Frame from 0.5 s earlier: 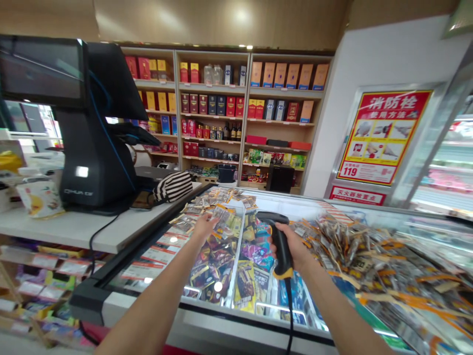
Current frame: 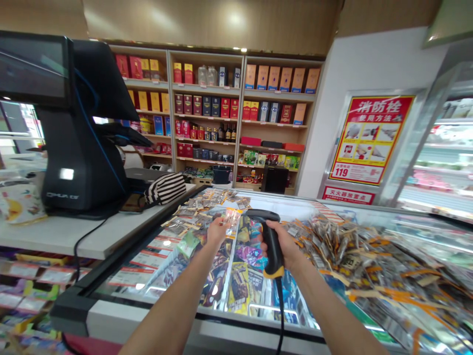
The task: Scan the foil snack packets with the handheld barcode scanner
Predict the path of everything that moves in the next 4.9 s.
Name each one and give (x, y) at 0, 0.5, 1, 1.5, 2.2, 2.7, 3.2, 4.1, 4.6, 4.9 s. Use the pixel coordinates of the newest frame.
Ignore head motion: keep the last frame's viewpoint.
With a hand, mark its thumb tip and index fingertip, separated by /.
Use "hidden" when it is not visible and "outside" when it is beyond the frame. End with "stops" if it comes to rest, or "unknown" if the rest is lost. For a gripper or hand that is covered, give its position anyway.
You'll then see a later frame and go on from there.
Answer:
black and yellow barcode scanner: (271, 242) (297, 229) (334, 237) (306, 235) (271, 236) (276, 239) (275, 238) (277, 251) (286, 251) (286, 249)
foil snack packet: (232, 223) (245, 224) (281, 232) hidden hidden hidden hidden hidden hidden hidden
foil snack packet: hidden hidden hidden hidden hidden (183, 222) (194, 223) (229, 213) (235, 207) (234, 207)
left hand: (228, 222)/(225, 222) (243, 222)/(240, 221) (284, 232)/(278, 225) (243, 224)/(238, 216) (190, 234)/(186, 229) (180, 225)/(172, 223) (189, 218)/(187, 217) (226, 210)/(223, 210) (232, 207)/(230, 206) (231, 208)/(229, 207)
right hand: (267, 222)/(260, 229) (294, 214)/(290, 220) (331, 221)/(323, 225) (302, 221)/(298, 227) (268, 220)/(264, 231) (272, 222)/(267, 231) (271, 221)/(266, 229) (273, 230)/(266, 238) (281, 230)/(274, 239) (282, 229)/(274, 237)

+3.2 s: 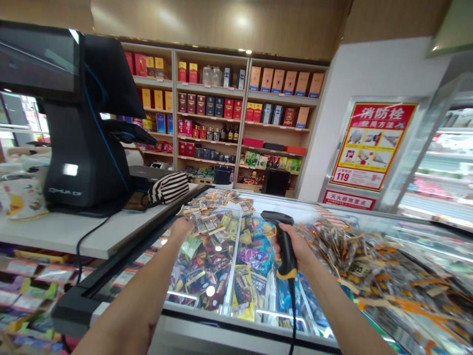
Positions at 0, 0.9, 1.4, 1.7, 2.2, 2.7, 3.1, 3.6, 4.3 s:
black and yellow barcode scanner: (284, 243) (287, 255) (296, 256) (296, 254) (323, 243) (357, 247) (333, 242) (298, 244) (293, 249)
foil snack packet: (198, 224) (234, 214) (240, 209) (239, 208) (252, 214) (284, 231) hidden hidden hidden
foil snack packet: hidden hidden hidden hidden (213, 224) (213, 224) (213, 224) (215, 226) (234, 223)
left hand: (193, 219)/(190, 217) (231, 212)/(228, 211) (237, 208)/(235, 208) (236, 209)/(233, 209) (248, 210)/(245, 209) (284, 228)/(280, 225) (257, 222)/(252, 216) (215, 227)/(211, 223) (231, 220)/(228, 219)
right hand: (279, 225)/(274, 232) (282, 233)/(275, 242) (291, 235)/(283, 243) (291, 233)/(283, 241) (318, 226)/(313, 233) (353, 232)/(346, 235) (329, 227)/(324, 233) (294, 228)/(288, 233) (289, 230)/(282, 238)

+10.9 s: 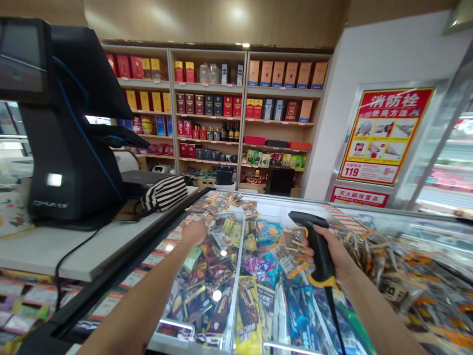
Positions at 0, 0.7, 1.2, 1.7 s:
black and yellow barcode scanner: (318, 248) (316, 261) (313, 263) (312, 283)
foil snack packet: hidden (214, 224) (225, 216) (242, 221)
left hand: (205, 228)/(202, 224) (209, 224)/(203, 222) (219, 213)/(218, 212) (236, 206)/(235, 206)
right hand: (313, 228)/(306, 234) (310, 237)/(300, 243) (306, 238)/(296, 245) (303, 253)/(294, 262)

